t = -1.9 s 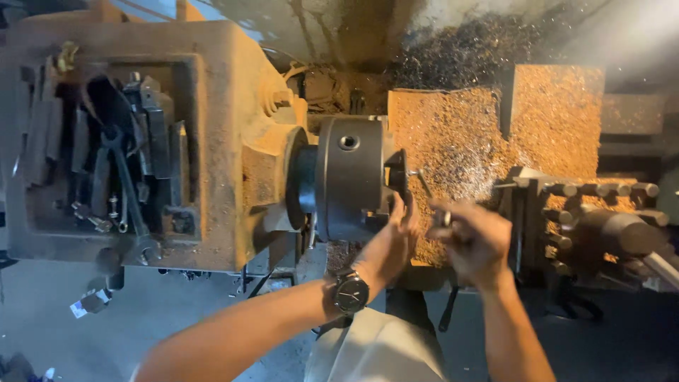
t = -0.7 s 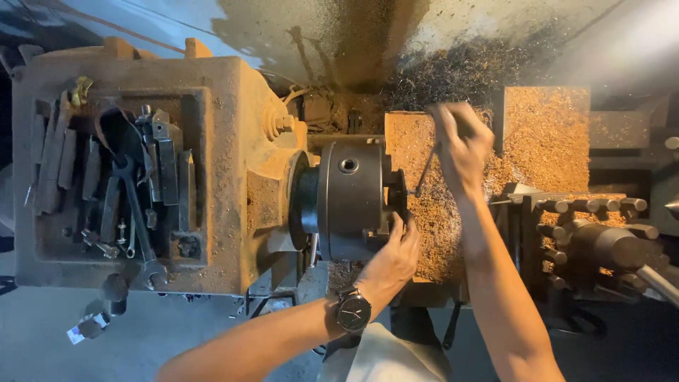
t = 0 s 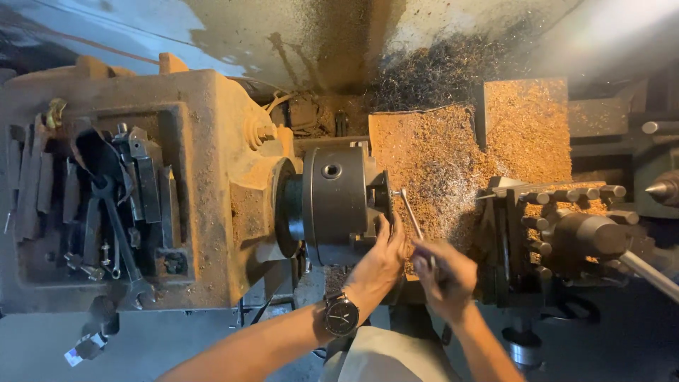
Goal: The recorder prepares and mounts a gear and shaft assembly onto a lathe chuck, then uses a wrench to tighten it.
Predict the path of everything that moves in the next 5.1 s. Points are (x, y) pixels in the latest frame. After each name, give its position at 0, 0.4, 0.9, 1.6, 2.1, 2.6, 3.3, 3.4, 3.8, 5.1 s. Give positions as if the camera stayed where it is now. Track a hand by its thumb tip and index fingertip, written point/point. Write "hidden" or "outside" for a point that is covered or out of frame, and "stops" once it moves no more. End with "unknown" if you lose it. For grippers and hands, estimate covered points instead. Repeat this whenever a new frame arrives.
small steel wrench: (416, 225) (405, 163) (411, 219) (406, 167) (426, 184) (423, 174) (419, 175) stops
dark gear disc with shaft: (387, 196) (387, 196) (386, 196) (388, 195) (389, 196) (388, 209) (387, 204) (389, 204) (387, 197) (385, 212)
left hand: (398, 264)/(403, 228) (395, 257)/(395, 231) (395, 259)/(401, 226) (394, 254)/(397, 222) (394, 255)/(397, 222) (377, 175)/(377, 175) (376, 181)/(373, 179) (375, 177)/(375, 170) (370, 173)/(374, 175) (380, 176)/(385, 162)
right hand: (419, 252)/(422, 232) (404, 105)/(403, 131) (417, 255)/(415, 241) (394, 135)/(396, 127) (408, 196)/(403, 184) (401, 192)/(398, 188) stops

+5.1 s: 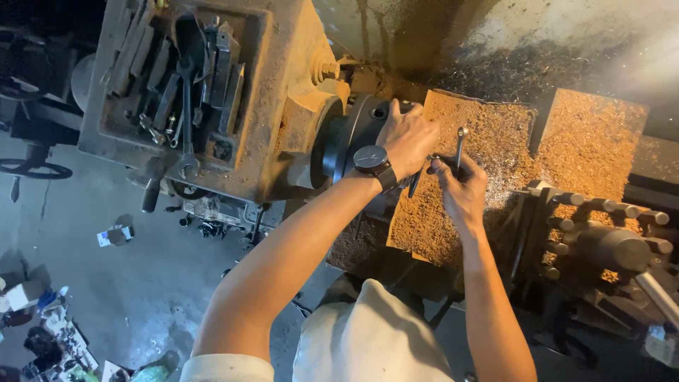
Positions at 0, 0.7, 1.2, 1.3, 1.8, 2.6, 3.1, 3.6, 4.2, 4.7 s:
small steel wrench: (459, 151) (460, 150) (458, 150) (459, 150) (458, 151) (458, 150) (455, 148) (464, 161) (437, 167) (472, 173)
dark gear disc with shaft: (416, 178) (416, 181) (414, 180) (415, 180) (415, 179) (415, 181) (417, 182) (415, 177) (418, 166) (418, 164)
left hand: (423, 142)/(433, 130) (428, 152)/(432, 135) (425, 152)/(431, 132) (425, 146)/(432, 129) (428, 149)/(427, 130) (426, 152)/(422, 147) (431, 139)/(429, 140) (419, 141)/(420, 144) (411, 144)/(412, 146) (410, 148)/(410, 149)
right hand: (436, 161)/(437, 156) (437, 161)/(437, 156) (436, 162)/(434, 158) (434, 161)/(434, 158) (434, 162)/(435, 156) (436, 159)/(435, 157) (434, 157)/(434, 163) (451, 165)/(447, 156) (440, 181)/(456, 165) (446, 179)/(457, 164)

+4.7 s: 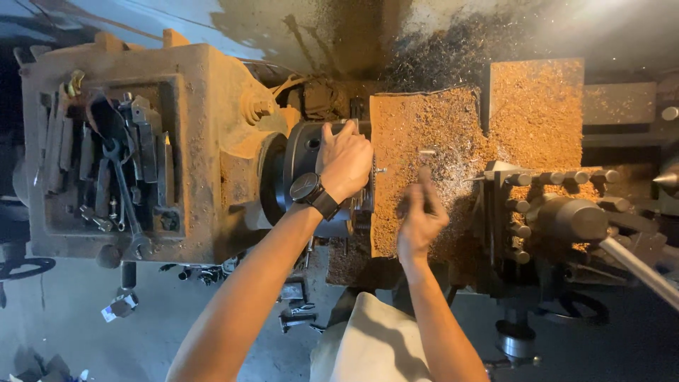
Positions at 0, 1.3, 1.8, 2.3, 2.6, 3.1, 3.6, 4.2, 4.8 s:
small steel wrench: (425, 175) (387, 167) (388, 165) (403, 170) (399, 183) (389, 178) (386, 182) (386, 183) (386, 196)
dark gear disc with shaft: (372, 178) (370, 185) (375, 194) (371, 182) (380, 179) (379, 181) (372, 180) stops
left hand: (360, 165)/(360, 166) (362, 160)/(362, 158) (366, 155)/(371, 160) (355, 165)/(359, 159) (361, 175)/(365, 167) (376, 209)/(388, 184) (360, 212)/(385, 187) (361, 208)/(382, 187) (359, 209)/(375, 182)
right hand: (401, 188)/(409, 169) (385, 175)/(384, 170) (386, 176)/(386, 173) (391, 179)/(390, 165) (383, 189)/(382, 172) (380, 182)/(377, 166) (371, 195)/(372, 174) (370, 200)/(371, 180) (372, 206)/(374, 196)

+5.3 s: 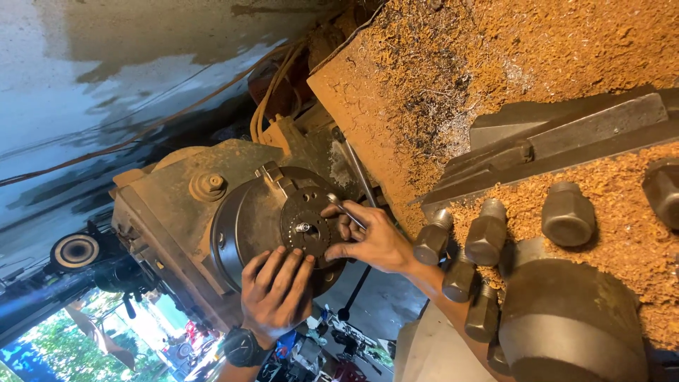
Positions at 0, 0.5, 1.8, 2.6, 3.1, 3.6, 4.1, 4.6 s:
small steel wrench: (347, 213) (342, 208) (357, 207) (372, 211) (348, 211) (344, 214) (350, 217) (354, 219)
left hand: (303, 277)/(311, 256) (306, 280)/(312, 254) (299, 271)/(294, 259) (315, 281)/(317, 266) (317, 279)/(319, 261) (311, 288)/(317, 263) (315, 276)/(316, 260) (318, 276)/(321, 261)
right hand: (326, 257)/(324, 213) (326, 262)/(326, 218) (333, 237)/(341, 215) (355, 222)/(354, 211) (334, 224)/(336, 217) (329, 228)/(332, 223) (331, 250)/(332, 221) (331, 248)/(332, 222)

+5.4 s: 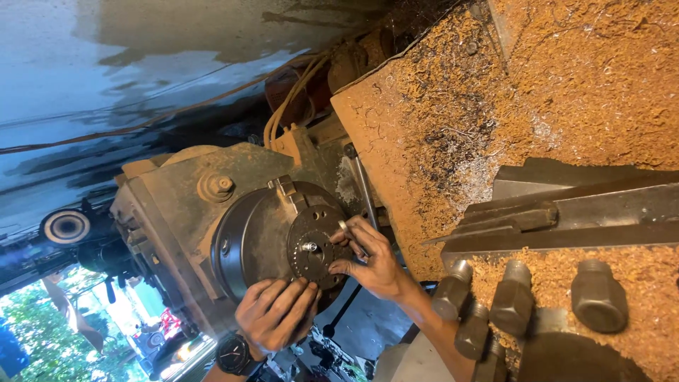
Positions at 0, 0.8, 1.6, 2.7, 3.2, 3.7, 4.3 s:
small steel wrench: (353, 239) (346, 243) (343, 236) (291, 183) (268, 309) (273, 306) (316, 180)
dark gear disc with shaft: (318, 247) (309, 247) (302, 254) (294, 238) (285, 252) (296, 242) (279, 255)
left hand: (312, 296)/(312, 283) (315, 296)/(314, 277) (308, 301)/(307, 285) (312, 300)/(305, 297) (303, 303)/(297, 297) (314, 300)/(312, 288) (298, 306)/(291, 301)
right hand: (328, 272)/(334, 242) (344, 242)/(348, 236) (354, 241)/(341, 225) (273, 182)/(291, 184) (251, 295)/(261, 291) (269, 298)/(258, 293) (292, 157)/(316, 179)

